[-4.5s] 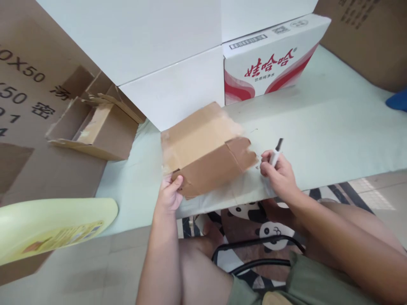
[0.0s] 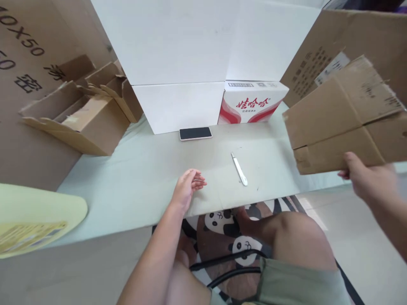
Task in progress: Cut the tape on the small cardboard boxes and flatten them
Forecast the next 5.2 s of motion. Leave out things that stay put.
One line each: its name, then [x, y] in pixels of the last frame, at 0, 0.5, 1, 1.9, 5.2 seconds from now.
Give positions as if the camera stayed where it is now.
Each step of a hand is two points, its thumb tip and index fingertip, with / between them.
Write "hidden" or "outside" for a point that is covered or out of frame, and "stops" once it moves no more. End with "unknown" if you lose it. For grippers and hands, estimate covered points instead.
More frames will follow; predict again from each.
small brown cardboard box with scalloped flaps: [347, 119] [299, 97] stops
white utility knife: [240, 170] [240, 170] [240, 170] [240, 170] [231, 179]
open brown cardboard box with long flaps: [86, 127] [86, 127] [89, 132] [198, 188] [101, 127]
left hand: [197, 169]/[199, 175] [188, 172]/[186, 172] [154, 176]/[150, 177] [134, 177]/[139, 168] unknown
right hand: [341, 152]/[343, 167] [243, 137]/[246, 136] [77, 151]/[70, 149] [242, 202]/[236, 206] [237, 182]/[229, 180]

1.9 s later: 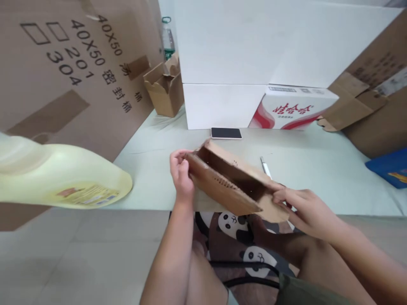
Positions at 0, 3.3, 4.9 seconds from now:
white utility knife: [266, 169] [265, 180] hidden
open brown cardboard box with long flaps: [234, 182] [169, 114] [169, 114]
right hand: [281, 204]/[274, 207] [272, 184]/[262, 181] [265, 192]/[258, 173]

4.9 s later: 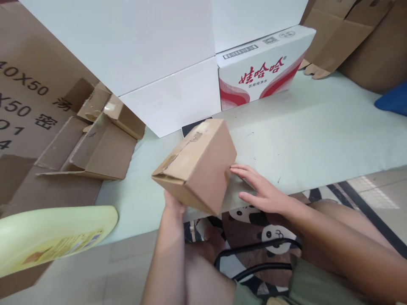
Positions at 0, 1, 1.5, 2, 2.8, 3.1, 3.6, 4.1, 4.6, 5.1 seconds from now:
small taped brown cardboard box: [196, 165] [188, 157] [203, 158] [205, 155] stops
left hand: [168, 175]/[179, 169] [146, 171]/[153, 166] unknown
right hand: [238, 193]/[228, 172] [236, 199]/[229, 198] [236, 198]/[234, 200] [235, 191]/[229, 175] [236, 191]/[229, 174] [237, 190]/[230, 175] [237, 189]/[231, 179] [238, 188]/[233, 180] [238, 188]/[234, 183] [238, 187]/[236, 183]

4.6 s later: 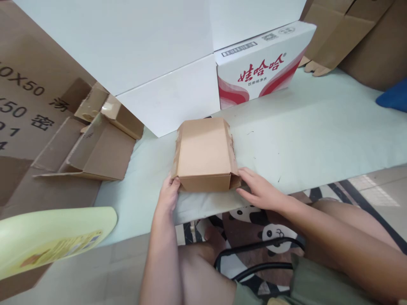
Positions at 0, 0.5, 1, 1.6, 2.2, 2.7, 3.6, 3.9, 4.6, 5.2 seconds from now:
left hand: [179, 176]/[184, 170] [179, 176]/[184, 169] [179, 175]/[185, 170] [180, 176]/[185, 172] [180, 176]/[185, 172] [188, 186]/[188, 176] [191, 186]/[190, 176] stops
right hand: [238, 188]/[234, 183] [238, 187]/[236, 183] [238, 188]/[235, 183] [238, 188]/[235, 183] [238, 187]/[234, 182] [238, 186]/[233, 175] stops

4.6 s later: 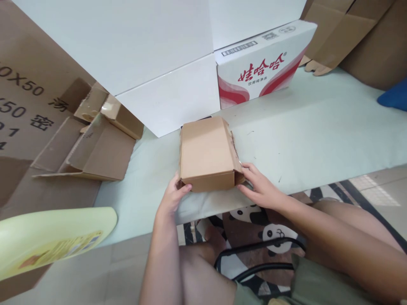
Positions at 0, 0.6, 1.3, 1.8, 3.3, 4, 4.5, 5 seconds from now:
small taped brown cardboard box: [209, 154] [209, 154] [209, 155] [209, 155] [231, 143] [230, 153] [221, 173] [214, 179]
left hand: [191, 185]/[190, 171] [193, 185]/[191, 170] [193, 184]/[190, 170] [193, 184]/[190, 169] [196, 174]/[189, 179] [196, 188]/[197, 190] [196, 177]/[188, 170] [169, 170]/[177, 174]
right hand: [240, 185]/[230, 173] [240, 184]/[231, 174] [240, 185]/[232, 178] [240, 185]/[233, 178] [244, 169]/[254, 164] [270, 144]/[258, 147] [263, 156]/[255, 157] [269, 148]/[259, 149]

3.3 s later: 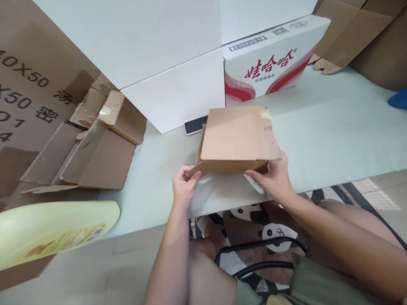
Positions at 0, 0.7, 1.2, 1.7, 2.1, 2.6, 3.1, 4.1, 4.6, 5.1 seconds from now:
small taped brown cardboard box: [237, 141] [236, 150] [226, 170] [218, 176] [213, 162] [216, 157] [215, 156] [213, 159] stops
left hand: [200, 171]/[193, 175] [200, 184]/[201, 186] [200, 173]/[191, 166] [173, 166]/[181, 170] [160, 166]/[171, 164] [180, 166]/[180, 162] [180, 167]/[181, 161] [176, 168]/[177, 162] stops
right hand: [249, 167]/[259, 162] [277, 142]/[263, 145] [270, 154]/[261, 155] [276, 146]/[265, 147] [259, 161]/[257, 166] [255, 161]/[265, 173] [257, 160]/[265, 173] [251, 164]/[260, 175] [249, 167]/[257, 174] [248, 171]/[254, 176]

